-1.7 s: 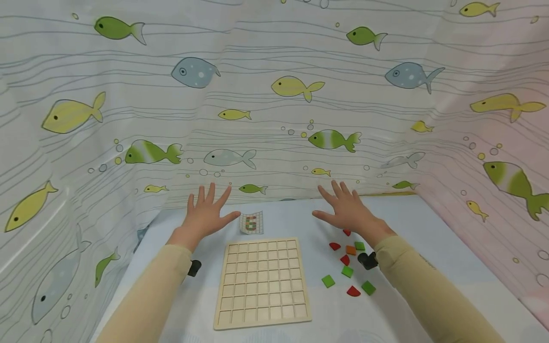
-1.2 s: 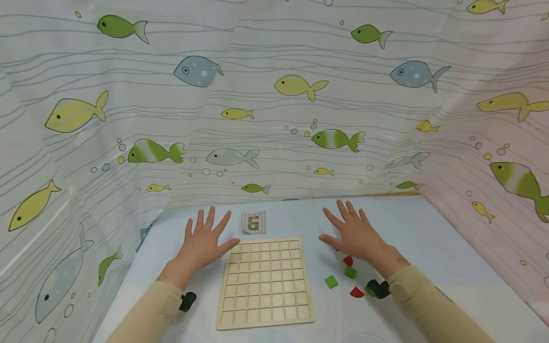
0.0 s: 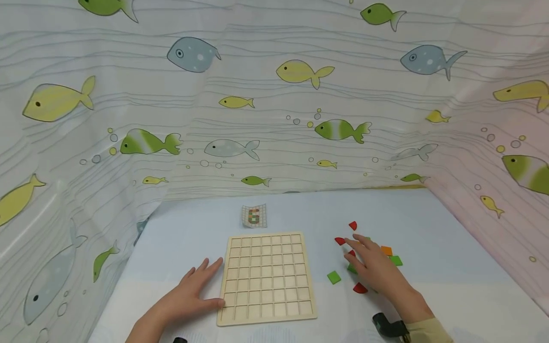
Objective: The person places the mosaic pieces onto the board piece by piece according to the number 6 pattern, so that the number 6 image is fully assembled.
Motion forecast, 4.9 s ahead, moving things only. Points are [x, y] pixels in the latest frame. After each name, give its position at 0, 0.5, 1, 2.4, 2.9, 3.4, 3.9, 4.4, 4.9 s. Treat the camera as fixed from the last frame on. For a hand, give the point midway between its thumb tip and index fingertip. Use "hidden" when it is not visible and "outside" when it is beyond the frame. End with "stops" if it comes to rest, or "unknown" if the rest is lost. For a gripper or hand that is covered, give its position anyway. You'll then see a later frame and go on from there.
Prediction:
red quarter-circle tile: [352, 253] [352, 253] [351, 252] [304, 239] [284, 243] [278, 248] stops
left hand: [215, 281] [215, 292] stops
right hand: [339, 252] [344, 255] [344, 256] [294, 244] [274, 250] [267, 253] [269, 253] [302, 249] [334, 253]

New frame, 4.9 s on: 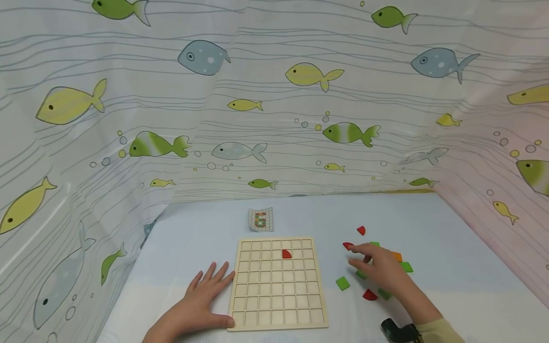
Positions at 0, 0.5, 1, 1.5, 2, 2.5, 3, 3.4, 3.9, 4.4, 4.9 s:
orange square tile: [396, 256] [396, 256] [396, 256] [395, 256] [397, 255] [388, 249] [365, 246] [343, 242] [318, 242] [296, 245] [283, 251]
right hand: [344, 258] [376, 255] [391, 257] [389, 261] [390, 259] [381, 253] [356, 250] [336, 247] [311, 245] [288, 249] [274, 256]

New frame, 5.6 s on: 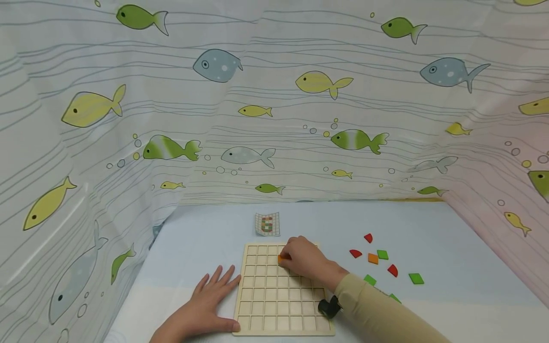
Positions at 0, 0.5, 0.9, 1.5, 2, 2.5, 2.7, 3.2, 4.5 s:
red quarter-circle tile: [355, 253] [355, 253] [355, 253] [355, 253] [355, 253] [355, 253] [355, 253] [352, 253] [306, 251]
right hand: [273, 265] [277, 259] [292, 256] [326, 253] [348, 255] [348, 259] [349, 259] [346, 256] [300, 255]

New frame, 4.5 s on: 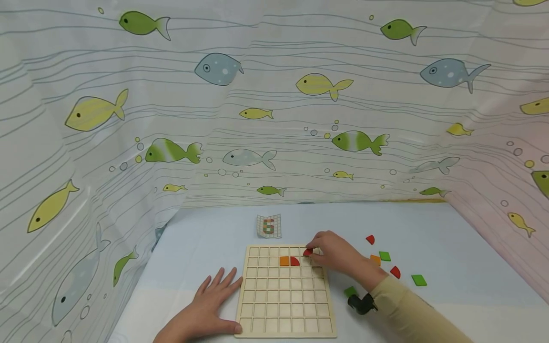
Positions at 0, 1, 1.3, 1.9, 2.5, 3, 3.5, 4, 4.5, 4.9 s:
red quarter-circle tile: [308, 252] [277, 257] [273, 261] stops
right hand: [301, 257] [269, 262] [265, 264] [266, 266] [276, 261] [295, 263] [317, 266] [337, 272] [343, 285] [342, 297]

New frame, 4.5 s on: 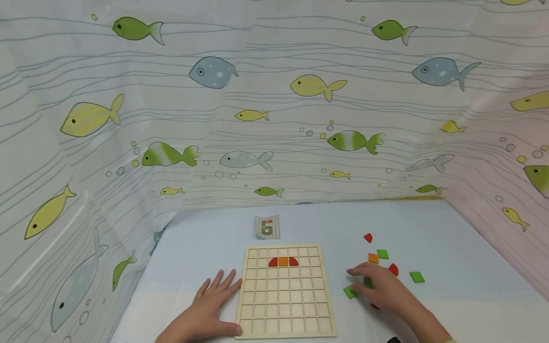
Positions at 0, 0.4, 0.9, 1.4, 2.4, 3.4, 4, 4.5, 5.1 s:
green square tile: [350, 292] [350, 292] [349, 291] [347, 289] [323, 279] [288, 270] [276, 271] [273, 272] [271, 273]
right hand: [342, 284] [341, 296] [341, 297] [338, 295] [316, 284] [280, 274] [268, 278] stops

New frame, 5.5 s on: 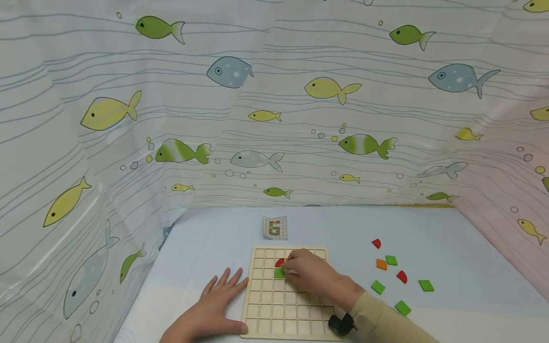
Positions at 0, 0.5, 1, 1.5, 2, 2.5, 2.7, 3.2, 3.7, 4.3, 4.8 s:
orange square tile: [382, 264] [382, 264] [382, 264] [382, 264] [382, 264] [382, 264] [381, 264] [380, 264] [373, 260] [354, 258] [336, 261]
right hand: [277, 277] [301, 271] [330, 263] [354, 262] [367, 264] [374, 270] [374, 270] [374, 270] [366, 267] [347, 264] [328, 265]

